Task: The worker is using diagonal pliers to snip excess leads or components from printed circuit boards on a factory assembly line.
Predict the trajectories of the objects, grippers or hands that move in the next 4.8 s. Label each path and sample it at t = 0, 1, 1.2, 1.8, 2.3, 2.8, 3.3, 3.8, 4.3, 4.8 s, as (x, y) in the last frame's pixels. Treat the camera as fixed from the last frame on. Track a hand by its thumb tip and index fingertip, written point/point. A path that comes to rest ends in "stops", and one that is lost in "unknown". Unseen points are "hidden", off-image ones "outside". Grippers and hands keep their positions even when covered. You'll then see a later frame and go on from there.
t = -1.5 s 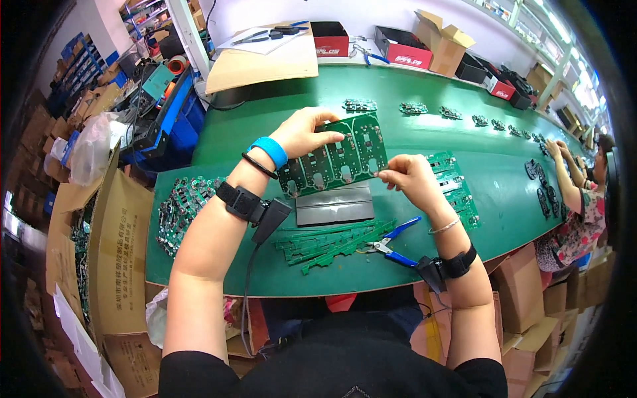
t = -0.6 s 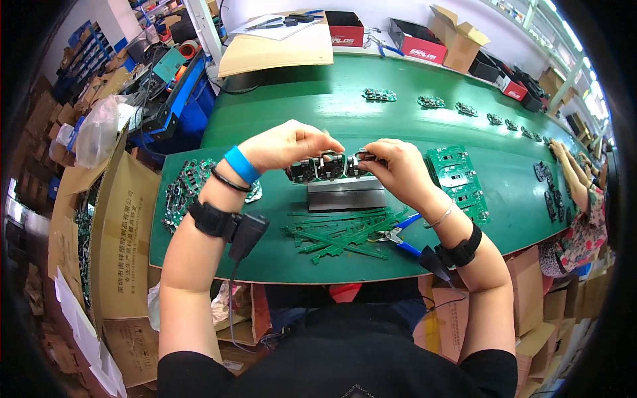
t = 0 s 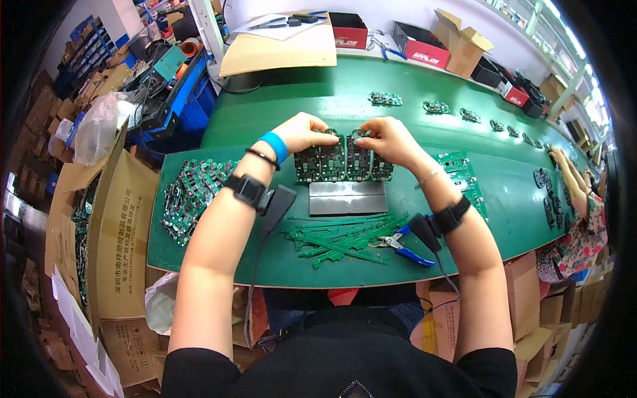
green circuit board panel: (343, 157) (307, 170) (285, 155) (305, 166) (299, 175) (285, 167) (281, 162) (273, 158) (271, 165) (280, 173)
small green circuit board: hidden hidden hidden (321, 158) (385, 136) outside (361, 106) (380, 105) stops
small green circuit board: hidden hidden hidden hidden hidden hidden (295, 154) (285, 147) (319, 106) (331, 102)
left hand: (337, 144)/(333, 145) (306, 148)/(312, 146) (276, 132)/(283, 131) (311, 148)/(316, 145) (290, 140)/(309, 147) (268, 141)/(284, 139) (260, 146)/(277, 137) (248, 145)/(265, 135) (250, 144)/(266, 134) (247, 138)/(259, 129)
right hand: (359, 145)/(363, 139) (357, 162)/(358, 146) (370, 181)/(370, 178) (336, 172)/(342, 170) (414, 129)/(413, 130) outside (369, 100)/(370, 99) (308, 132)/(309, 126) (328, 99)/(328, 97) (274, 139)/(268, 135)

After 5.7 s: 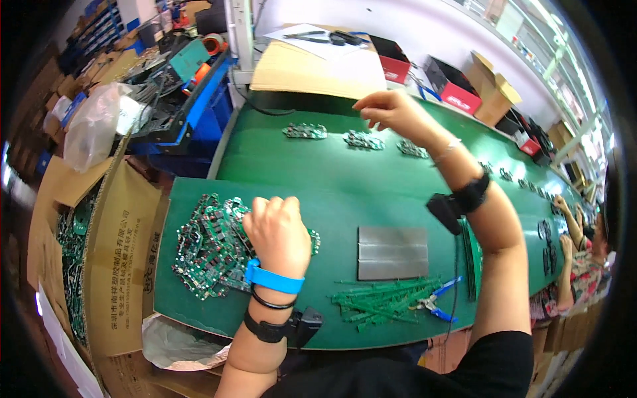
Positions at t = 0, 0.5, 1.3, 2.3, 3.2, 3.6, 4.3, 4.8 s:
green circuit board panel: (304, 242) hidden hidden (311, 263) stops
green circuit board panel: (472, 257) (480, 247) (345, 280) (367, 308) (366, 309) (365, 309) (349, 314) (358, 296)
blue-handled diagonal pliers: (433, 301) (433, 301) (433, 301) (411, 280) (410, 279) (420, 276) (406, 289) (410, 294)
left hand: (298, 212)/(294, 213) (355, 215)/(351, 212) (323, 255)/(357, 245) (357, 294)/(370, 270) unknown
right hand: (366, 115)/(361, 110) (467, 276)/(497, 233) (437, 320)/(449, 270) (423, 300)/(437, 269) (421, 299)/(438, 269) (432, 296)/(447, 271) (418, 307)/(430, 283) (424, 316)/(437, 286)

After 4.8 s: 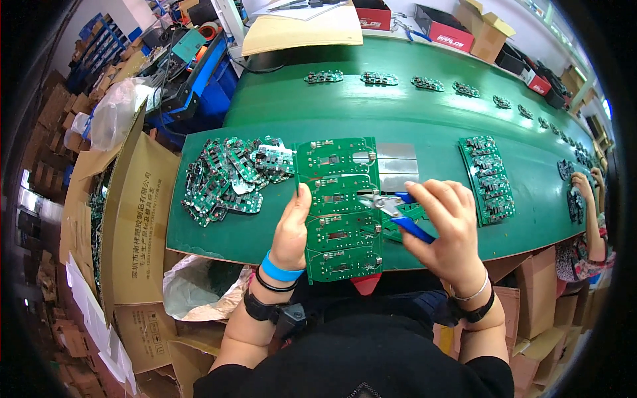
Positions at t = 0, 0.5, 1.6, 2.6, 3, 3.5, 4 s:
green circuit board panel: (339, 209) (343, 209) (340, 209) (326, 198) (329, 193) (327, 191) (319, 203)
blue-handled diagonal pliers: (394, 207) (380, 207) (380, 205) (391, 218) (370, 223) (370, 221) (407, 195)
left hand: (302, 183)/(338, 175) (312, 184)/(335, 176) (306, 183)/(332, 176) (282, 170)/(325, 160) (290, 167)/(318, 159) (288, 164)/(316, 160) (277, 172)/(325, 166)
right hand: (410, 230)/(414, 187) (396, 230)/(396, 184) (397, 226)/(396, 186) (407, 236)/(410, 194) (389, 243)/(385, 201) (389, 243)/(384, 200) (414, 217)/(420, 182)

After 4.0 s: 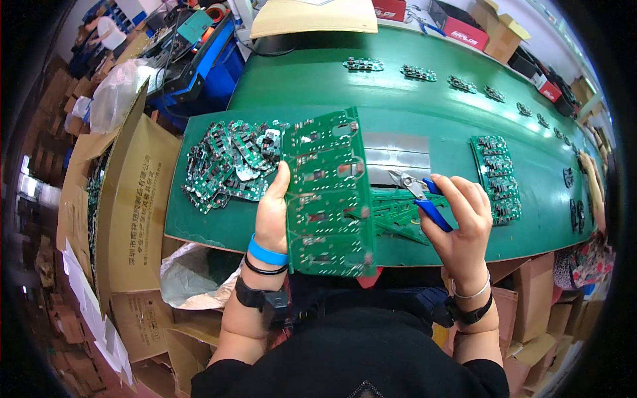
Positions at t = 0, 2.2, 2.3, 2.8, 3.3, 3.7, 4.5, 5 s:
green circuit board panel: (327, 194) (319, 165) (319, 166) (319, 175) (334, 202) (328, 199) (371, 208) (409, 131)
blue-handled diagonal pliers: (420, 190) (376, 227) (376, 227) (415, 205) (400, 190) (437, 229) (439, 222) (439, 222)
left hand: (285, 159)/(336, 155) (279, 136)/(300, 127) (280, 134)/(304, 125) (277, 145)/(318, 138) (298, 166)/(354, 158) (293, 167)/(344, 157) (336, 156)/(390, 162) (395, 131)/(404, 111)
right hand: (425, 213)/(435, 178) (395, 250)/(389, 207) (397, 248)/(390, 206) (420, 228)/(429, 189) (414, 212)/(425, 176) (451, 245)/(459, 213) (428, 195)/(431, 195) (403, 218)/(401, 215)

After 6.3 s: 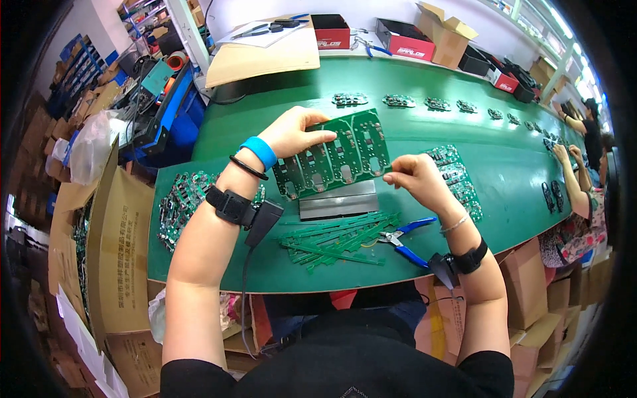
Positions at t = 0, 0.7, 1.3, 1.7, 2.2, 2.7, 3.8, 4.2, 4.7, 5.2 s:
green circuit board panel: (331, 155) (335, 180) (328, 167) (328, 159) (330, 167) (298, 148) (300, 177) (259, 166) (265, 169) (274, 179)
small green circuit board: hidden hidden hidden hidden hidden hidden hidden (330, 178) (332, 157) (350, 171)
green panel edge strip: hidden hidden hidden hidden hidden hidden (357, 179) (357, 179) (357, 179) (325, 171)
left hand: (335, 137)/(334, 129) (339, 155)/(340, 153) (319, 173)/(321, 158) (313, 148)/(311, 148) (314, 173)/(311, 162) (297, 129)/(297, 127) (297, 154)/(309, 147) (241, 139)/(260, 134) (242, 141)/(262, 138) (264, 147)/(280, 151)
right hand: (384, 180)/(392, 178) (369, 197)/(356, 180) (348, 161)/(351, 152) (339, 142)/(340, 140) (348, 156)/(353, 144) (348, 130)/(346, 129) (335, 141)/(334, 132) (374, 190)/(379, 175) (326, 166)/(326, 134) (344, 180)/(347, 173)

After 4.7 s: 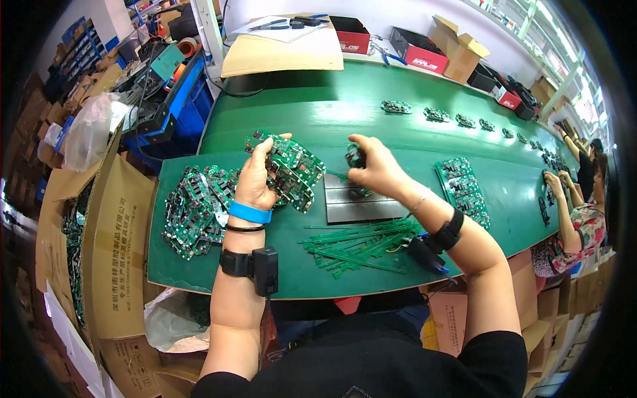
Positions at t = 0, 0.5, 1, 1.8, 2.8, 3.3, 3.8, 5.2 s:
green circuit board panel: (289, 170) (300, 181) (283, 168) (273, 162) (282, 170) (283, 169) (278, 163) (283, 184)
small green circuit board: (355, 162) (371, 177) (373, 182) hidden (355, 86) (365, 109) (364, 98) hidden
small green circuit board: hidden hidden hidden hidden hidden (270, 151) (262, 150) (288, 103)
green panel edge strip: (343, 179) (345, 175) (345, 184) (360, 204) hidden hidden hidden hidden
left hand: (266, 137)/(287, 136) (291, 147)/(307, 152) (262, 135)/(284, 135) (249, 133)/(271, 126) (259, 145)/(280, 140) (258, 146)/(280, 141) (249, 147)/(267, 133) (242, 148)/(260, 146)
right hand: (350, 171)/(351, 138) (365, 187)/(368, 179) (372, 188)/(371, 183) (389, 217)/(379, 205) (362, 104)/(342, 79) (369, 115)/(356, 94) (319, 120)/(315, 121) (303, 94)/(300, 94)

